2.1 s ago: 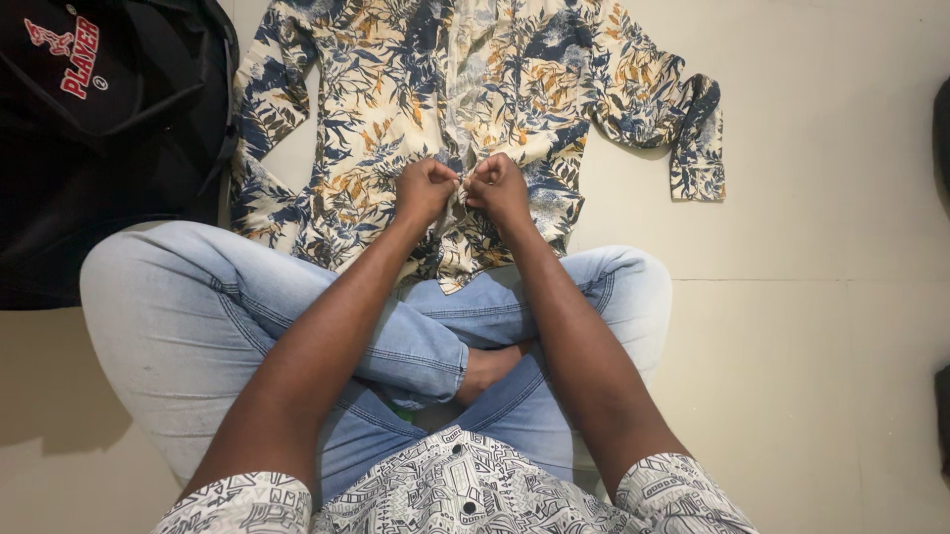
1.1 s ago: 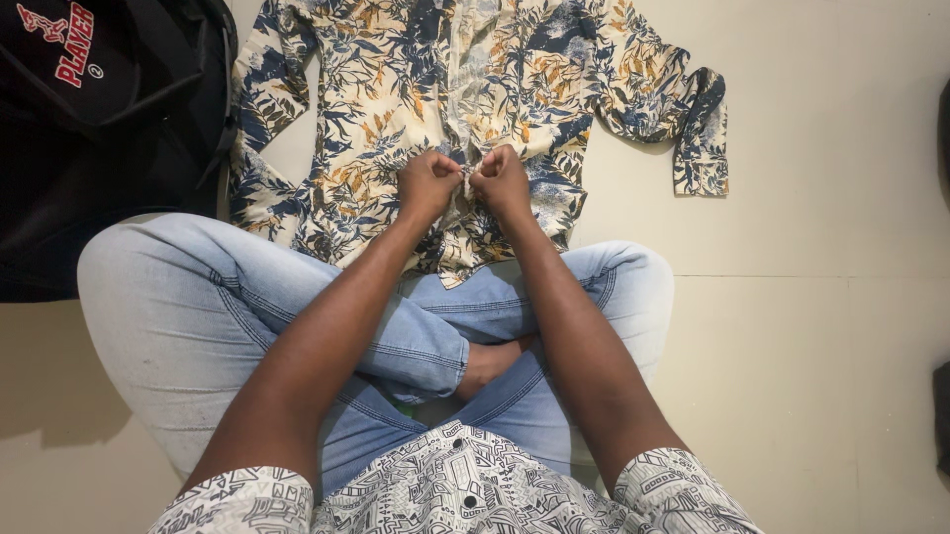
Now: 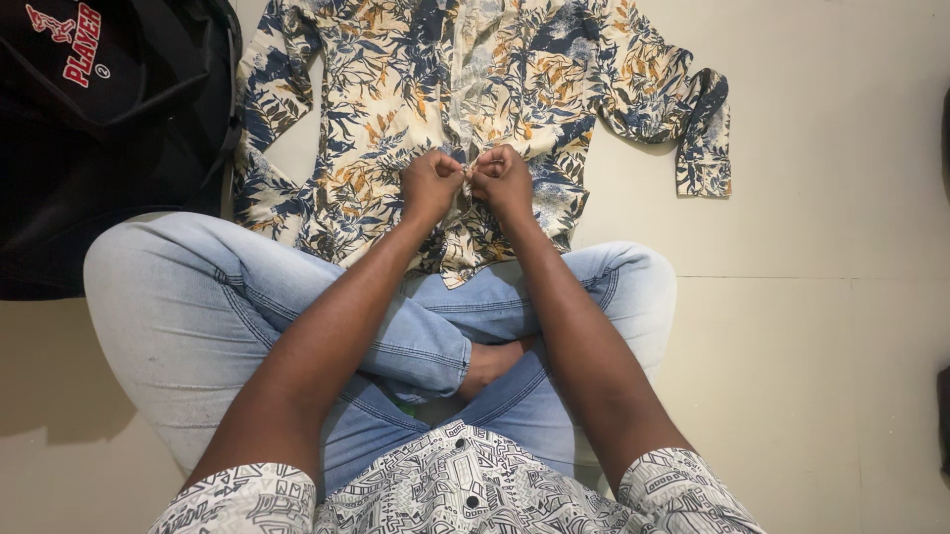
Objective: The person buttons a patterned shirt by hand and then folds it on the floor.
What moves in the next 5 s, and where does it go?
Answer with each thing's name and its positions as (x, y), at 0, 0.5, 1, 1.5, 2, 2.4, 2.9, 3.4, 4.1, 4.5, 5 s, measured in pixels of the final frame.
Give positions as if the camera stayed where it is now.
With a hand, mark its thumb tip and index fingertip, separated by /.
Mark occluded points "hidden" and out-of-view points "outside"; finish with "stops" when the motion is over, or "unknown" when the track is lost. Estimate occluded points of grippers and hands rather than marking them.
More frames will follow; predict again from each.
left hand: (460, 173)/(456, 170) (460, 174)/(458, 172) (460, 171)/(458, 173) (460, 170)/(456, 169) (459, 175)/(456, 167) (458, 217)/(429, 162) (447, 171)/(438, 168) (458, 170)/(446, 166) (469, 160)/(460, 153) (462, 154)/(460, 155) (467, 157)/(466, 150)
right hand: (470, 174)/(484, 161) (473, 171)/(482, 161) (465, 177)/(477, 168) (467, 179)/(468, 173) (469, 176)/(468, 173) (488, 218)/(526, 155) (486, 171)/(495, 169) (483, 172)/(488, 152) (475, 154)/(472, 160) (478, 154)/(474, 160) (478, 161)/(486, 145)

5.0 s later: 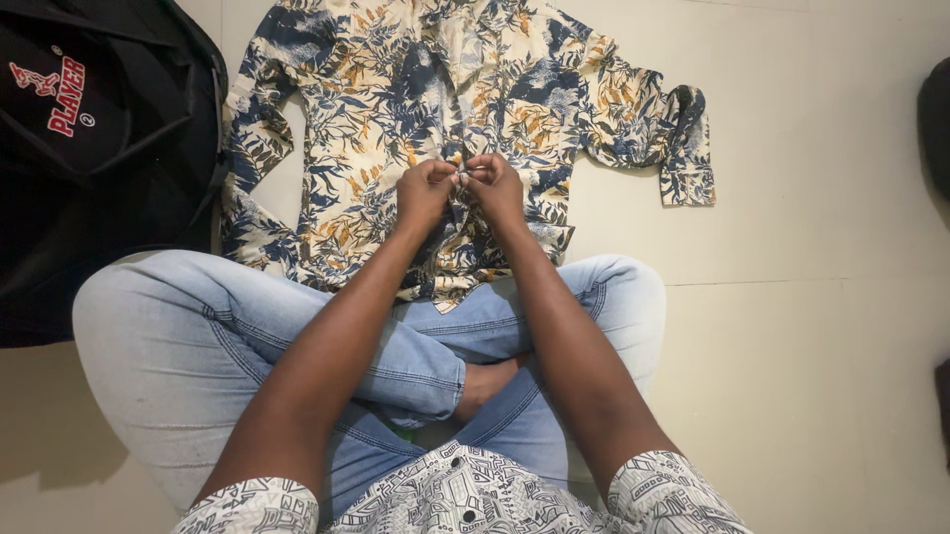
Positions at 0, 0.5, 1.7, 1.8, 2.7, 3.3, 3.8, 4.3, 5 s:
cream and navy leaf-patterned shirt: (447, 145) (447, 144) (447, 145) (447, 144) (441, 143) (439, 144) (439, 144) (439, 141) (444, 173)
left hand: (452, 177)/(451, 171) (451, 181)/(452, 174) (452, 179)/(449, 173) (451, 179)/(450, 174) (442, 176)/(443, 174) (439, 173)/(435, 173) (440, 174)/(436, 169) (444, 173)/(440, 166) (445, 244)/(413, 197)
right hand: (464, 181)/(470, 165) (465, 180)/(471, 166) (463, 178)/(466, 164) (461, 179)/(466, 166) (448, 181)/(460, 174) (449, 180)/(456, 174) (450, 180)/(451, 169) (453, 179)/(454, 169) (488, 235)/(519, 177)

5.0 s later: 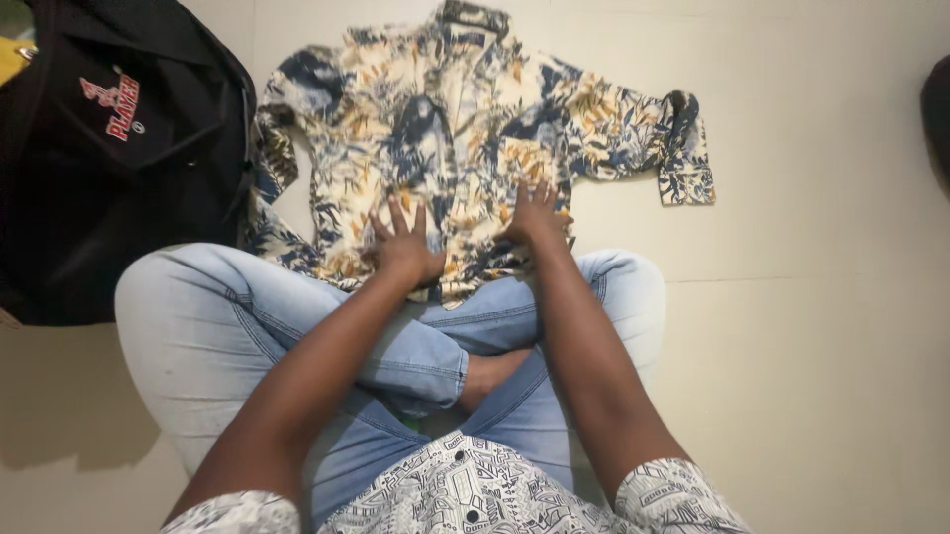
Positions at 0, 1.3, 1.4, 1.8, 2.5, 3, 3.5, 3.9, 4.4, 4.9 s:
left hand: (450, 245)/(419, 199) (452, 192)/(452, 187) (448, 193)/(450, 192) (450, 194)/(449, 190) (448, 185)/(445, 183) (450, 186)/(444, 182) (451, 185)/(445, 180) (449, 180)/(443, 174) stops
right hand: (494, 236)/(524, 178) (471, 187)/(479, 178) (477, 187)/(482, 174) (475, 185)/(478, 173) (475, 177)/(475, 168) (469, 190)/(463, 186) (468, 182)/(464, 176) (468, 182)/(472, 165) (466, 180)/(475, 164) (461, 178)/(471, 164)

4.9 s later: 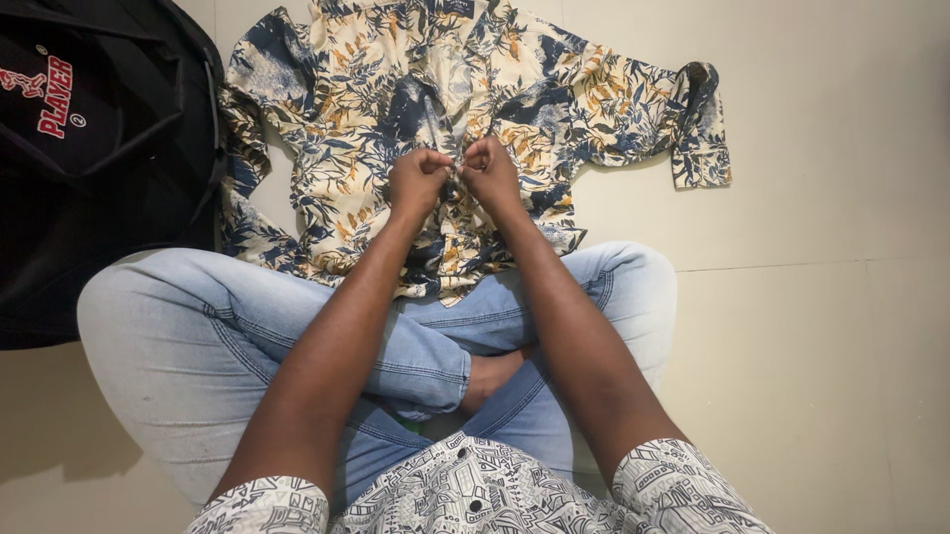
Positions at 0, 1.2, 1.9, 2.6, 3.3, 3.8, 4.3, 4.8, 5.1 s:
cream and navy leaf-patterned shirt: (450, 157) (450, 157) (446, 155) (448, 156) (456, 180) (444, 182) (449, 179) stops
left hand: (445, 171)/(448, 163) (449, 167)/(449, 164) (443, 161)/(442, 161) (445, 166)/(442, 160) (456, 222)/(419, 175) (434, 169)/(434, 165) (441, 177)/(437, 170) (451, 169)/(449, 165) (449, 168)/(445, 165)
right hand: (460, 170)/(471, 155) (458, 169)/(466, 156) (451, 168)/(465, 154) (454, 167)/(455, 161) (487, 200)/(506, 168) (447, 184)/(458, 164) (474, 165)/(482, 149) (475, 168)/(465, 162) (459, 166)/(457, 164)

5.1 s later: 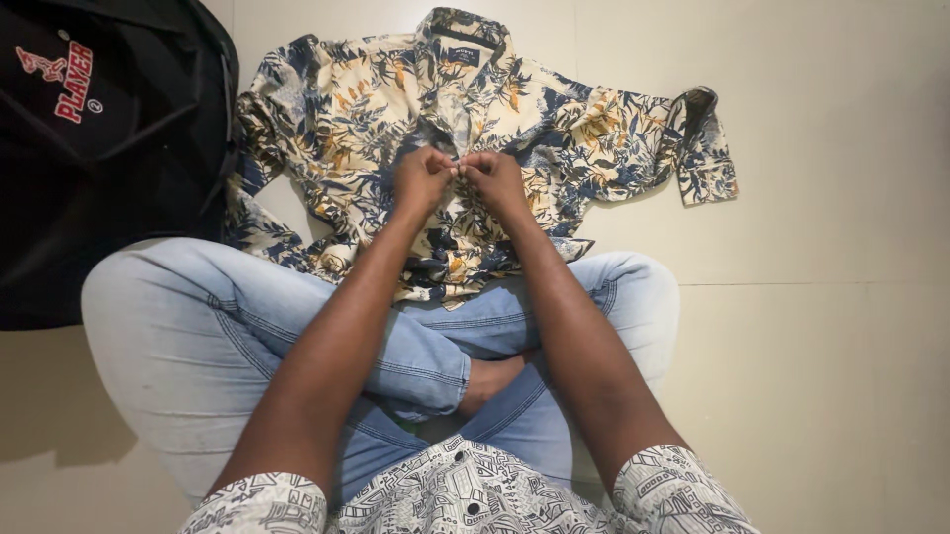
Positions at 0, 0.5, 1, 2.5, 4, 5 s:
cream and navy leaf-patterned shirt: (457, 184) (458, 185) (460, 185) (460, 188) (452, 187) (454, 205)
left hand: (454, 171)/(450, 168) (454, 170)/(452, 165) (455, 171)/(454, 164) (455, 170)/(456, 167) (449, 167)/(445, 164) (429, 187)/(411, 167)
right hand: (465, 170)/(462, 168) (469, 172)/(474, 152) (467, 171)/(477, 153) (465, 172)/(470, 158) (456, 177)/(460, 166) (479, 176)/(495, 167)

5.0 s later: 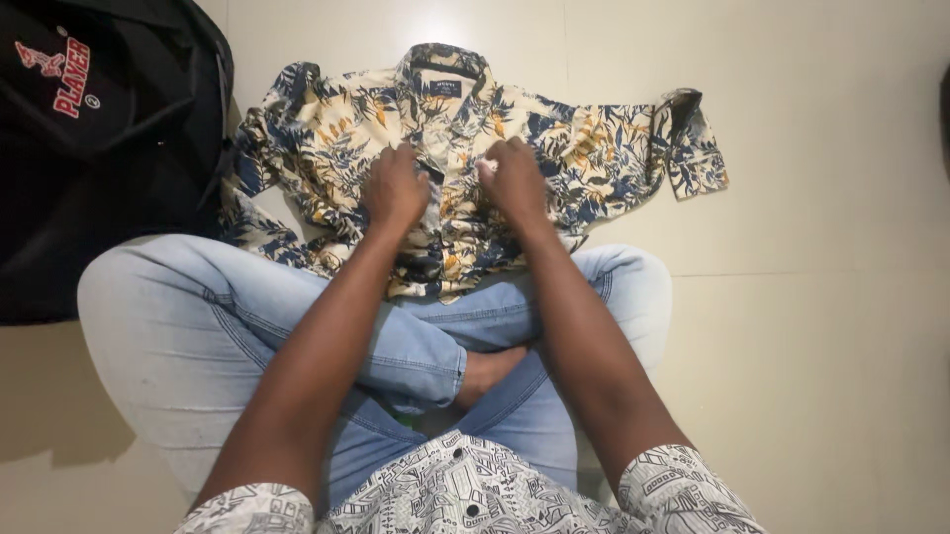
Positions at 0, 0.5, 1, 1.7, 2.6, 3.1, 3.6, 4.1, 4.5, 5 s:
left hand: (426, 181)/(408, 161) (430, 149)/(413, 153) (439, 117)/(437, 127) (440, 140)/(433, 141) (451, 143)/(451, 135) (450, 141)/(447, 136) (449, 142)/(448, 137) (447, 139)/(444, 139) stops
right hand: (477, 169)/(492, 159) (466, 158)/(474, 142) (455, 153)/(456, 143) (467, 140)/(467, 132) (462, 143)/(474, 128) (464, 142)/(474, 132) (459, 144)/(467, 127) (449, 147)/(462, 138) stops

